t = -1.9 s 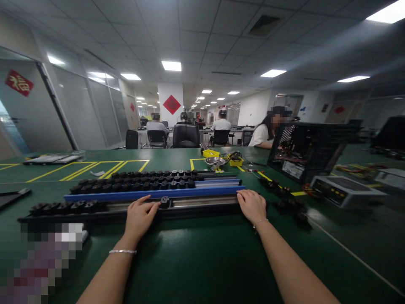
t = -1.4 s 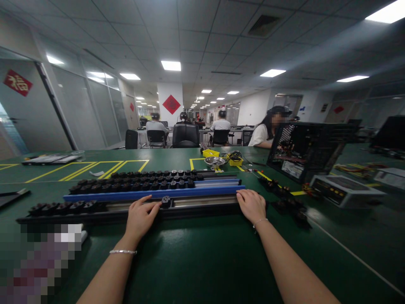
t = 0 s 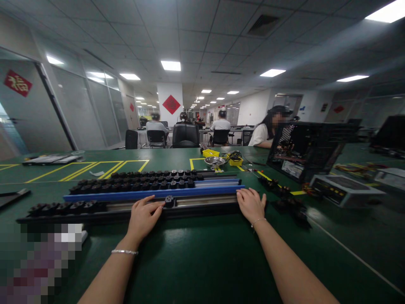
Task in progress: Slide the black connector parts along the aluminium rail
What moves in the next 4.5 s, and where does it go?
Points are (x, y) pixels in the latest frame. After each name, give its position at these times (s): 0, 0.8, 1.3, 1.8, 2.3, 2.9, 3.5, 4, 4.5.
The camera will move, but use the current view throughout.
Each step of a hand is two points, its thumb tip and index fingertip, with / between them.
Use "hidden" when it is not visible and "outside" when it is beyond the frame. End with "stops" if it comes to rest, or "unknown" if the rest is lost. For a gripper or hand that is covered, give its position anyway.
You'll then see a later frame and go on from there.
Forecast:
small black connector part: (169, 201) (171, 200) (172, 201) (173, 201) (175, 201) (179, 201) stops
left hand: (162, 207)/(166, 205) (164, 209)/(168, 204) (166, 210)/(169, 205) (166, 210)/(169, 206) (168, 210)/(171, 205) (171, 212)/(175, 205) stops
right hand: (239, 193)/(236, 192) (239, 193)/(236, 192) (239, 193)/(236, 192) (239, 193)/(236, 192) (210, 202)/(207, 195) (187, 217)/(182, 204) (191, 216)/(183, 205) (193, 216)/(184, 205) (194, 215)/(186, 205)

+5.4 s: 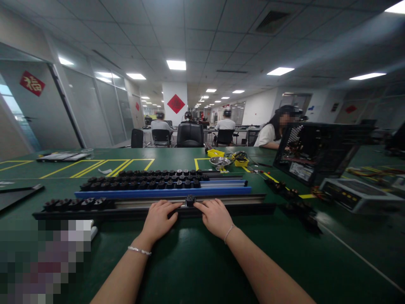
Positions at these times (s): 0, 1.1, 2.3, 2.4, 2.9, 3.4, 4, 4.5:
small black connector part: (190, 200) (195, 200) (198, 200) (199, 200) (200, 200) (201, 200) (203, 200) (205, 200)
right hand: (204, 213)/(194, 205) (209, 213)/(198, 205) (213, 213)/(203, 205) (212, 213)/(203, 205) (212, 213)/(203, 205) (212, 213)/(204, 205) (213, 212)/(206, 206) (213, 211)/(209, 207)

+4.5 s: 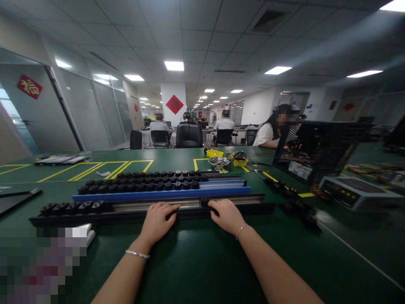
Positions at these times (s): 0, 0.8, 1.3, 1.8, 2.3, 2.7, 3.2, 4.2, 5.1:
small black connector part: (204, 201) (206, 200) (207, 200) (208, 200) (209, 201) (211, 200) (212, 200) (217, 200) (221, 200)
right hand: (212, 212)/(208, 207) (213, 211)/(211, 209) (213, 210)/(213, 209) (213, 210)/(214, 209) (214, 209)/(216, 210) (215, 208)/(216, 210) (215, 206)/(218, 210) (214, 201)/(216, 196) (219, 200)/(221, 196)

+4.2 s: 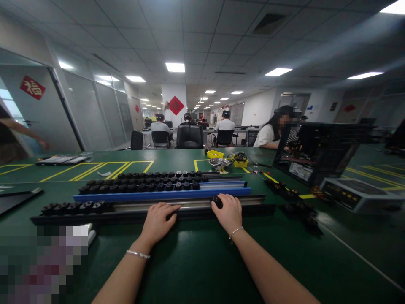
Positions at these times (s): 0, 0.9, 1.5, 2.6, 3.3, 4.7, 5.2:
small black connector part: (217, 201) (222, 201) (224, 201) (227, 200) (230, 199) (234, 199) (237, 199)
right hand: (215, 202)/(217, 197) (219, 201)/(221, 197) (221, 202)/(223, 198) (225, 202)/(229, 197) (228, 202)/(231, 195) (233, 201)/(235, 193) (234, 201)/(239, 195)

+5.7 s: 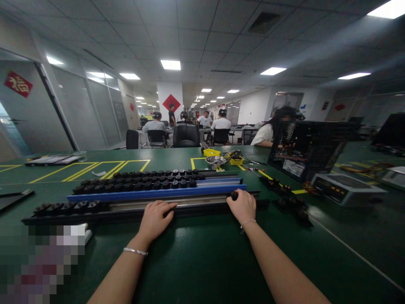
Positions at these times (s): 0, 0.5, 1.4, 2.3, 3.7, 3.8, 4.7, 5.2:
small black connector part: (234, 195) (237, 195) (240, 194) (243, 194) (248, 194) (249, 194) (253, 194) (255, 193)
right hand: (231, 198)/(235, 192) (235, 198)/(236, 192) (238, 197)/(241, 190) (241, 198)/(245, 187) unknown

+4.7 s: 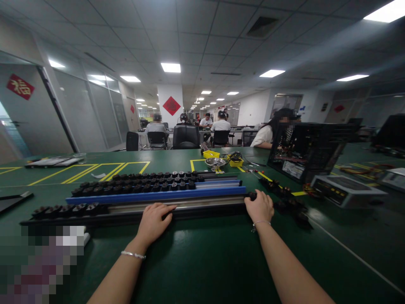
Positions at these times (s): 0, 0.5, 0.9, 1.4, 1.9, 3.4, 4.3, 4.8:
small black connector part: (252, 196) (254, 195) (255, 196) (257, 196) (261, 196) (269, 196) (278, 198) hidden
left hand: (171, 214)/(176, 207) (171, 214)/(176, 207) (171, 213)/(176, 207) (171, 214)/(176, 207) (171, 214)/(176, 206) (170, 214)/(176, 207) (169, 213)/(174, 208) (155, 206)/(155, 200)
right hand: (250, 198)/(256, 190) (252, 198)/(257, 191) (252, 198)/(260, 193) (253, 198)/(257, 196) (256, 197)/(260, 195) (265, 197)/(269, 195) (272, 200)/(274, 193) (270, 203)/(270, 197)

